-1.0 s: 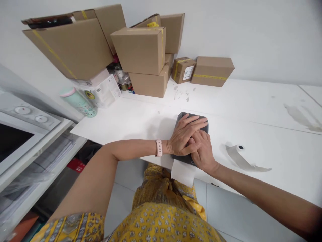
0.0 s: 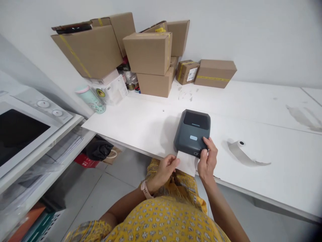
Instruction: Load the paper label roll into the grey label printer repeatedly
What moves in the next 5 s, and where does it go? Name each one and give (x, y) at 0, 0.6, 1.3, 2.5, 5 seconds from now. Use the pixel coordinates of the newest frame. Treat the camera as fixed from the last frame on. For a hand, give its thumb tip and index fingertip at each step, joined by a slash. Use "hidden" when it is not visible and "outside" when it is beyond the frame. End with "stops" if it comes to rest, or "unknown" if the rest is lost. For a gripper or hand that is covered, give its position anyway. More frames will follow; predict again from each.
grey label printer: (193, 133) (193, 134) (193, 133) (196, 127) (195, 126)
narrow white label roll: (241, 145) (241, 145) (241, 145) (241, 145) (213, 130)
left hand: (180, 160)/(178, 164) (192, 163)/(186, 169) (174, 150)/(177, 154) (182, 118)/(179, 112) (180, 131)/(181, 120)
right hand: (205, 152)/(205, 141) (204, 149)/(198, 143) (196, 153)/(199, 140) (222, 99)/(238, 80) (216, 133)/(207, 123)

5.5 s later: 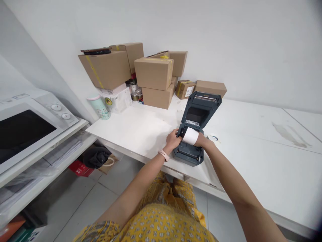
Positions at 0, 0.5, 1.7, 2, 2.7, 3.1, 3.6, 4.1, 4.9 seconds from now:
grey label printer: (192, 134) hidden (191, 133) (192, 134) (191, 139) stops
right hand: (185, 139)/(185, 136) (189, 146)/(182, 139) (183, 156)/(181, 147) (197, 152)/(194, 145) (205, 141)/(201, 132) (199, 157)/(194, 147) (200, 157)/(194, 148) (205, 159)/(199, 148) (193, 147)/(190, 147)

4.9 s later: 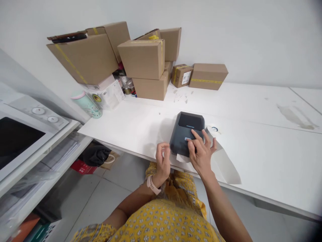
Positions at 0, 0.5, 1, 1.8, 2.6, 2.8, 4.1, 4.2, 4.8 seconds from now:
grey label printer: (188, 134) (191, 134) (190, 127) (189, 127) (189, 127) (190, 128) (189, 124) stops
wide white label roll: (213, 132) (213, 132) (213, 132) (213, 132) (213, 132) (213, 132) (186, 128) stops
narrow white label roll: (183, 145) (183, 145) (183, 145) (186, 133) (227, 142) stops
left hand: (168, 147)/(170, 146) (170, 131)/(173, 122) (179, 132)/(178, 118) (175, 132)/(176, 118) stops
right hand: (190, 142)/(187, 143) (210, 143)/(215, 125) (211, 90)/(230, 75) (184, 134)/(183, 130) (222, 144)/(225, 139) (227, 144)/(227, 134) (189, 135)/(186, 122) (188, 136)/(184, 126) (184, 133)/(181, 123)

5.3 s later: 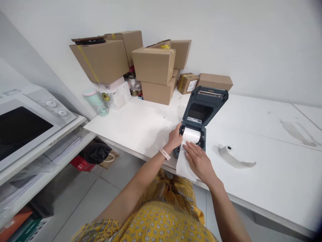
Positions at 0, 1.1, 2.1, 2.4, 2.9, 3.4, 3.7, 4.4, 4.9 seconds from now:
grey label printer: (194, 129) (194, 129) (194, 131) (194, 138) (195, 141) (196, 134) (195, 139) (194, 141) (194, 138)
wide white label roll: (191, 136) (192, 136) (197, 142) stops
left hand: (179, 135)/(182, 123) (180, 135)/(182, 124) (184, 150)/(176, 138) (184, 154)/(169, 138) (197, 133)/(198, 118) (203, 140)/(209, 127) (179, 148)/(178, 144) (188, 169)/(181, 174) (172, 150)/(171, 142)
right hand: (186, 155)/(183, 146) (184, 158)/(182, 148) (227, 88)/(214, 90) (206, 146)/(203, 133) (200, 140)/(193, 141) (192, 140)/(188, 135) (203, 149)/(198, 140) (201, 159)/(197, 149) (191, 148)/(191, 145)

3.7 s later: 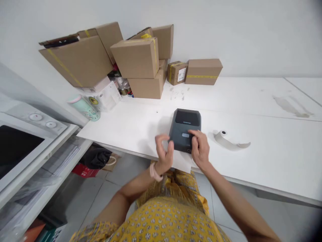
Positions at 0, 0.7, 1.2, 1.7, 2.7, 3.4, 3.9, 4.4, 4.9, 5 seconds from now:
grey label printer: (186, 130) (185, 132) (185, 129) (185, 131) (186, 121) (186, 120) (185, 117) (187, 121) stops
wide white label roll: (180, 135) (180, 135) (180, 135) (180, 135) (180, 135) (180, 135) (181, 127) (217, 116) (206, 122) (206, 122)
left hand: (170, 142)/(169, 138) (183, 161)/(177, 167) (165, 145)/(164, 137) (172, 145)/(168, 134) (174, 129)/(172, 121) (173, 129)/(172, 127) stops
right hand: (194, 139)/(188, 131) (193, 149)/(189, 140) (184, 140)/(183, 137) (197, 150)/(200, 137) (200, 94)/(217, 72) (184, 111)/(183, 105) (184, 133)/(177, 117) (210, 120)/(216, 110) (227, 128)/(222, 125) (227, 138)/(220, 134)

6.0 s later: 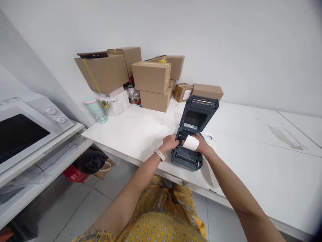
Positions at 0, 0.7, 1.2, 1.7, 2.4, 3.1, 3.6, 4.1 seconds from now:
grey label printer: (190, 136) (190, 135) (190, 135) (190, 135) (192, 138) (190, 144) stops
left hand: (177, 141)/(177, 139) (176, 141)/(177, 138) (179, 141)/(177, 139) (181, 141)/(177, 136) (185, 161)/(170, 144) (184, 153)/(172, 142) (178, 163)/(175, 162) (189, 166)/(187, 171)
right hand: (187, 144)/(187, 144) (186, 161)/(180, 155) (188, 162)/(181, 158) (188, 163)/(182, 158) (218, 107)/(210, 105) (199, 165)/(190, 156) (204, 163)/(197, 152) (199, 158)/(192, 151)

